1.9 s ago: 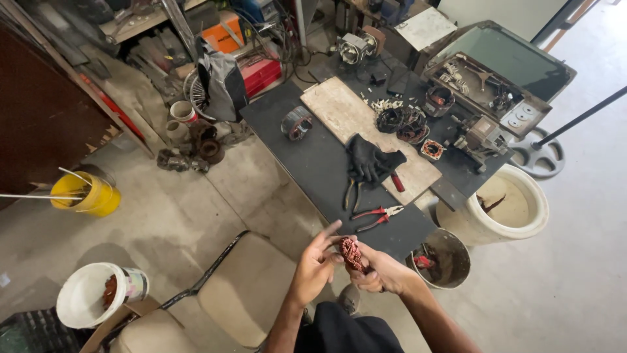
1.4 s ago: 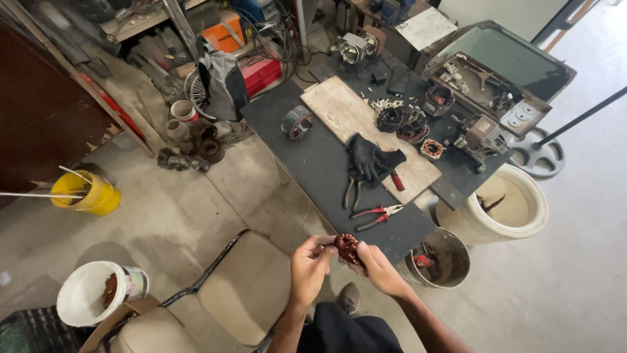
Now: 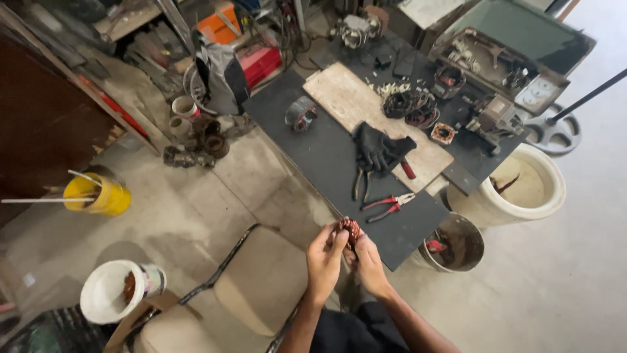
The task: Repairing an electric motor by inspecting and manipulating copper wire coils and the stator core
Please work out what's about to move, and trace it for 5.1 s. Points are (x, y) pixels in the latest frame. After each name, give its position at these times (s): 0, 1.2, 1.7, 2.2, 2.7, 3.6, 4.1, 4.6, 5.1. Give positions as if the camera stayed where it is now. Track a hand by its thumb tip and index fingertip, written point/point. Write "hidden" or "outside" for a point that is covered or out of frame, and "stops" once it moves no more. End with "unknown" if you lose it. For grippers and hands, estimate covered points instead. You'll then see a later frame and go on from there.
copper wire coil bundle: (350, 231) (374, 188) (352, 144) (320, 96) (319, 94) (340, 94) (336, 79) (327, 74) (331, 88)
left hand: (344, 233)/(347, 223) (365, 198)/(361, 182) (345, 142)/(348, 137) (313, 81)/(324, 80) (311, 90)/(315, 92) (338, 95)/(338, 88) (327, 76)/(331, 78) (324, 72)/(325, 72) (328, 83)/(335, 86)
right hand: (362, 235)/(351, 253) (388, 192)/(388, 212) (356, 144)/(368, 168) (327, 111)/(329, 128) (329, 101)/(322, 121) (349, 102)/(351, 117) (343, 89)/(334, 106) (332, 84)/(318, 94) (332, 105)/(330, 115)

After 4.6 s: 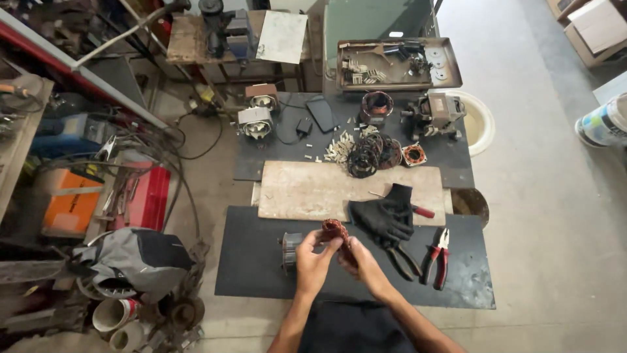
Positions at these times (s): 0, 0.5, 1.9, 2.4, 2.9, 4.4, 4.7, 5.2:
copper wire coil bundle: (337, 232) (363, 242) (364, 298) (343, 300) (341, 300) (334, 273) (341, 260) (330, 241)
left hand: (340, 239)/(334, 232) (353, 245)/(354, 235) (351, 288)/(363, 292) (339, 292)/(330, 284) (335, 289)/(342, 302) (328, 280)/(328, 275) (340, 273)/(339, 271) (324, 292)/(320, 289)
right hand: (352, 239)/(343, 256) (359, 249)/(370, 263) (365, 281)/(347, 267) (336, 267)/(347, 287) (345, 284)/(331, 275) (344, 262)/(332, 263) (339, 269)/(338, 255) (346, 243)/(346, 235)

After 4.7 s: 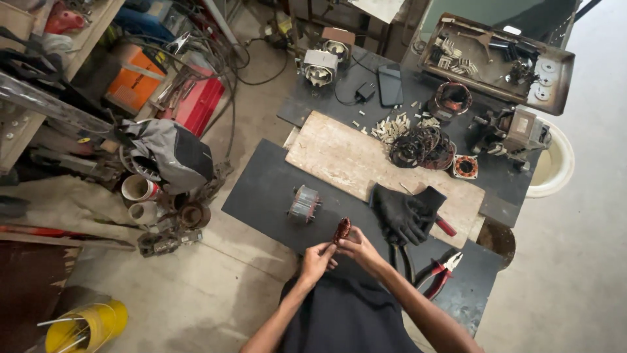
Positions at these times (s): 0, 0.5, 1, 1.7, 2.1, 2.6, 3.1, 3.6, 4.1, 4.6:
copper wire coil bundle: (342, 231) (339, 207) (292, 184) stops
left hand: (336, 244)/(337, 242) (315, 254)/(312, 249) (272, 209)/(275, 207) (283, 217)/(287, 207) (280, 215)/(288, 207) (280, 212)/(287, 207) (278, 204)/(279, 203) (294, 204)/(297, 199) (279, 214)/(286, 205) (281, 213)/(286, 207)
right hand: (337, 240)/(342, 228) (354, 221)/(359, 214) (322, 218)/(323, 215) (314, 219)/(315, 221) (318, 222)/(320, 219) (313, 219)/(314, 211) (309, 225)/(310, 216) (306, 223)/(308, 220) (315, 217)/(318, 212) (311, 213)/(313, 208)

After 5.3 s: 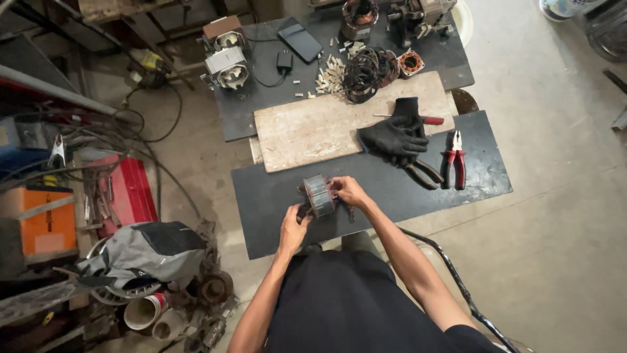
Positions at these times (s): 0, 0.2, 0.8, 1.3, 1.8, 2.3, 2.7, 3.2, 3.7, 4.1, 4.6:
left hand: (309, 217)/(303, 205) (311, 220)/(307, 209) (309, 216)/(309, 216) (312, 220)/(309, 218) (303, 214)/(303, 209) (310, 198)/(303, 190) (298, 213)/(296, 208) (309, 220)/(306, 209) (311, 221)/(307, 220) (305, 205)/(308, 201) (311, 200)/(311, 196)
right hand: (329, 193)/(327, 190) (332, 190)/(331, 185) (346, 188)/(345, 182) (340, 206)/(339, 195) (340, 202)/(336, 193) (336, 200)/(335, 196) (340, 191)/(340, 186) (334, 188)/(334, 184) (332, 189)/(332, 184) (337, 205)/(336, 197) (338, 206)/(336, 198)

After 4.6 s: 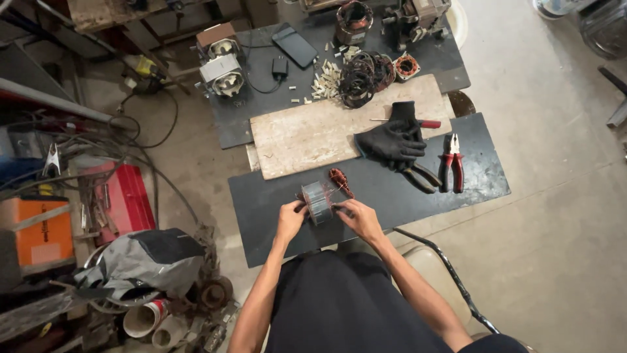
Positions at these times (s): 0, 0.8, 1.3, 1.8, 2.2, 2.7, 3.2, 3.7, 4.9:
left hand: (310, 207)/(310, 203) (306, 225)/(304, 220) (309, 210)/(310, 207) (298, 211)/(297, 207) (308, 224)/(304, 217) (308, 229)/(305, 229) (311, 208)/(310, 203) (297, 212)/(298, 209) (308, 220)/(306, 216)
right hand: (338, 214)/(335, 205) (328, 201)/(329, 198) (337, 210)/(342, 204) (342, 214)/(342, 209) (330, 200)/(329, 195) (332, 203)/(331, 201) (339, 213)/(339, 204) (340, 199)/(341, 195) (341, 209)/(341, 202)

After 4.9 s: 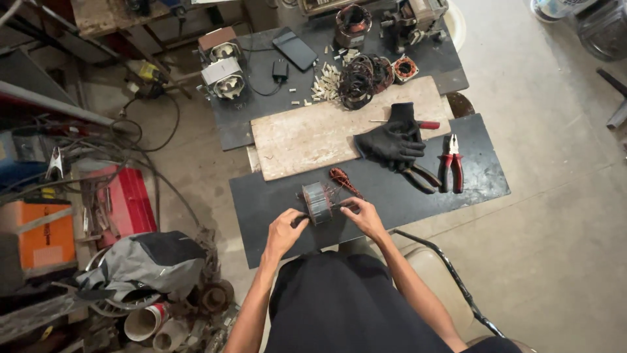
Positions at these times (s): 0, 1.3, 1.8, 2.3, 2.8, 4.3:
left hand: (308, 220)/(306, 216) (287, 219)/(289, 214) (306, 223)/(304, 217) (306, 222)/(304, 219) (304, 207)/(303, 204) (307, 227)/(304, 226)

